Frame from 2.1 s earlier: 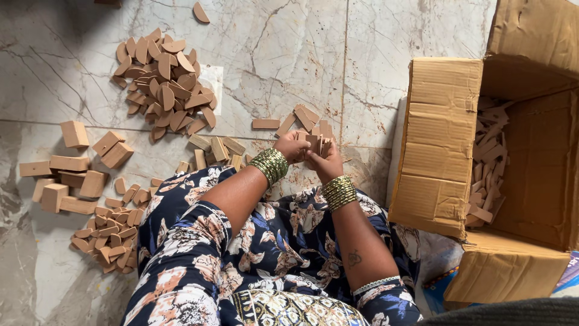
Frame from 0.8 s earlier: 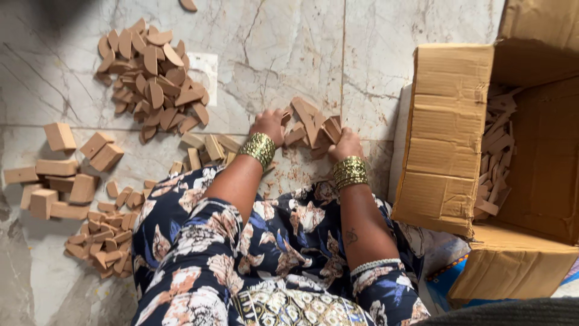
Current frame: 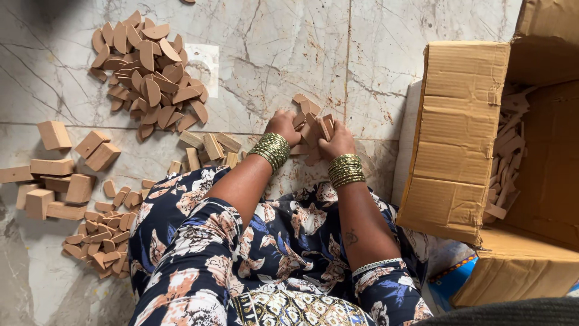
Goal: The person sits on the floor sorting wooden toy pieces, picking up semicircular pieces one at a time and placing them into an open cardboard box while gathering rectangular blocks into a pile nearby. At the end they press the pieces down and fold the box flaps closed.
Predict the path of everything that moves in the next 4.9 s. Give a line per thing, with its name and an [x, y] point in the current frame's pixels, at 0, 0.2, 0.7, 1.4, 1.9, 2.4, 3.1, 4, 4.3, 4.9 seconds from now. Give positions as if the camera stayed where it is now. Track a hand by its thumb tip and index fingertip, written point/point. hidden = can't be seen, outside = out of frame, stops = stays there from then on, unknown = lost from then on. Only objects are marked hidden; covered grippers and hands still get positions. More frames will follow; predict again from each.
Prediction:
handful of flat wooden strips: [317, 127] [318, 118] [316, 117] [313, 109] [498, 130] hidden hidden hidden hidden hidden
handful of flat wooden strips: hidden hidden hidden hidden [307, 131] [307, 131] [307, 131] [311, 118] [307, 118] [304, 119]
left hand: [296, 133]/[292, 119] [300, 123]/[296, 108] [297, 121]/[297, 110] [304, 119]/[312, 104] [485, 156]/[492, 119] [481, 125]/[484, 101] [292, 143]/[282, 125] [305, 133]/[303, 120] [299, 129]/[295, 120] [296, 133]/[295, 113]
right hand: [319, 140]/[335, 119] [323, 131]/[339, 114] [329, 130]/[338, 115] [314, 121]/[315, 106] [480, 150]/[474, 129] [520, 154]/[519, 141] [311, 132]/[316, 112] [316, 130]/[321, 113] [318, 131]/[323, 126] [317, 142]/[320, 124]

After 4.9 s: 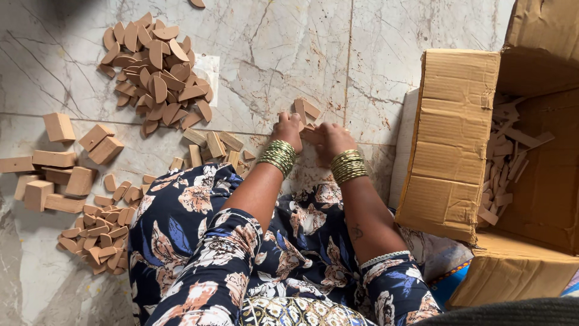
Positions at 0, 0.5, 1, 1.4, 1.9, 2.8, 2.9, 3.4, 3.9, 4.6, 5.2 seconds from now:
handful of flat wooden strips: [307, 122] [307, 124] [308, 124] [307, 126] [309, 125] [309, 125] [308, 126] [305, 121] [299, 119] [313, 121] [314, 131]
left hand: [297, 138]/[297, 118] [293, 125]/[296, 114] [302, 139]/[302, 119] [297, 136]/[297, 127] [300, 130]/[304, 123] [300, 142]/[308, 118] [300, 142]/[306, 119] [294, 122]/[295, 114] [286, 108]/[291, 101] [298, 126]/[305, 106] [305, 134]/[298, 123]
right hand: [317, 147]/[321, 130] [322, 144]/[317, 135] [313, 150]/[326, 118] [323, 132]/[322, 127] [325, 137]/[323, 129] [309, 143]/[323, 119] [309, 144]/[323, 124] [309, 143]/[318, 127] [310, 147]/[321, 129] [319, 131]/[322, 122] [316, 142]/[330, 132]

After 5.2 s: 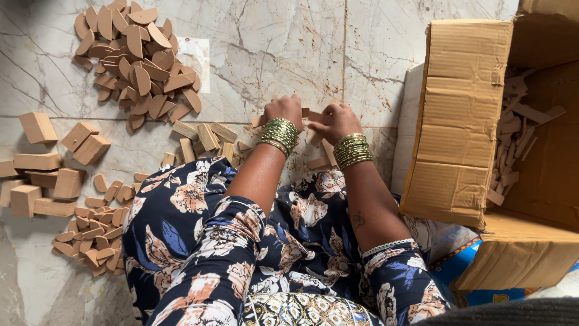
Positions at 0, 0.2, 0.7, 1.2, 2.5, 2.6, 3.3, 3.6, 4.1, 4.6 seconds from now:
handful of flat wooden strips: [310, 116] [318, 117] [325, 127] [331, 114] [301, 97] [300, 101] [500, 145] [532, 171] hidden hidden
small handful of flat wooden strips: hidden hidden hidden hidden hidden hidden [324, 138] [324, 138] [324, 138] [295, 107]
left hand: [301, 119]/[294, 108] [298, 122]/[293, 117] [323, 142]/[312, 136] [314, 145]/[308, 139] [294, 91]/[289, 95] [286, 88]/[286, 95] [502, 141]/[509, 141] [571, 159]/[540, 108] [303, 96]/[299, 85] [293, 119]/[295, 99]
right hand: [312, 127]/[327, 116] [325, 125]/[337, 118] [321, 144]/[335, 127] [335, 124]/[342, 121] [309, 108]/[306, 94] [310, 111]/[305, 102] [498, 161]/[500, 138] [552, 163]/[545, 138] [360, 128]/[365, 101] [293, 132]/[298, 107]

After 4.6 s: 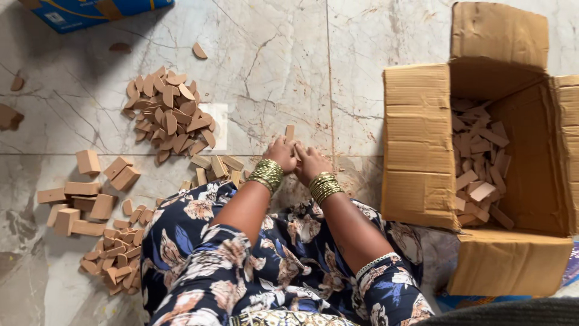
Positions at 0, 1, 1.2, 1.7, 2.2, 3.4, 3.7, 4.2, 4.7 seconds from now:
large tan cardboard box: [505, 152] [505, 152] [505, 152] [505, 152] [505, 152] [505, 152] [505, 152] [505, 152] [481, 148]
small handful of flat wooden strips: [293, 145] [302, 143] [305, 140] [306, 152] [303, 153] [294, 166] [345, 154] [527, 190] hidden
left hand: [294, 158]/[295, 141] [296, 152]/[291, 142] [298, 143]/[296, 140] [302, 160]/[299, 151] [301, 158]/[299, 150] [297, 152]/[299, 147] [345, 154]/[350, 130] [514, 179]/[514, 153] [413, 189]/[378, 139]
right hand: [294, 169]/[298, 147] [320, 154]/[312, 143] [320, 153]/[317, 139] [312, 168]/[312, 144] [315, 159]/[311, 147] [289, 161]/[287, 152] [331, 149]/[327, 128] [513, 175]/[503, 156] [479, 161]/[503, 153]

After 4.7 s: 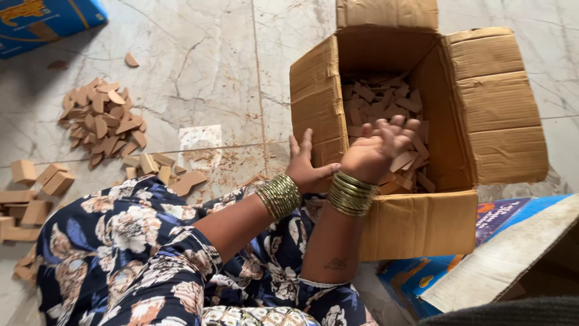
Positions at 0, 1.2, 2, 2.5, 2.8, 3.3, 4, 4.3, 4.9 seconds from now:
large tan cardboard box: [403, 120] [469, 147] [510, 183] [499, 182] [501, 180] [505, 179] [480, 187] stops
blue carton with white-lined flap: [511, 263] [511, 263] [511, 263] [511, 263] [511, 263] [532, 313] [527, 313] stops
left hand: [341, 167]/[306, 125] [361, 141]/[387, 113] [404, 184]/[420, 171] [383, 241]/[426, 211] [385, 238]/[425, 210] [383, 233]/[423, 206] [383, 222]/[422, 202] [382, 224]/[424, 205] [392, 219]/[435, 205]
right hand: [386, 127]/[414, 120] [404, 175]/[430, 151] [386, 175]/[400, 155] [348, 282]/[376, 266] outside [441, 298]/[451, 294] outside outside outside

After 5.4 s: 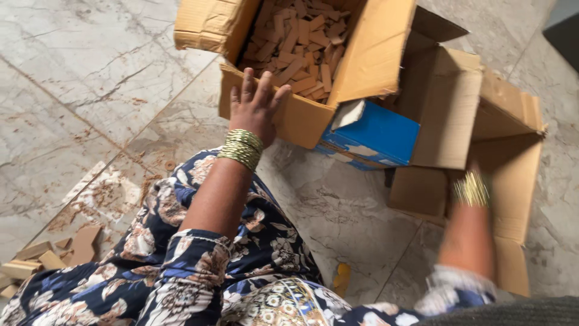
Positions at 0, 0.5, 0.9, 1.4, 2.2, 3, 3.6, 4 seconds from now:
left hand: [270, 124]/[289, 87] [280, 116]/[290, 83] [275, 86]/[294, 64] [248, 130]/[254, 105] outside outside outside outside
right hand: [437, 151]/[456, 143] [420, 151]/[444, 145] [271, 104]/[280, 88] [285, 114]/[292, 96] [246, 124]/[246, 102] outside outside outside

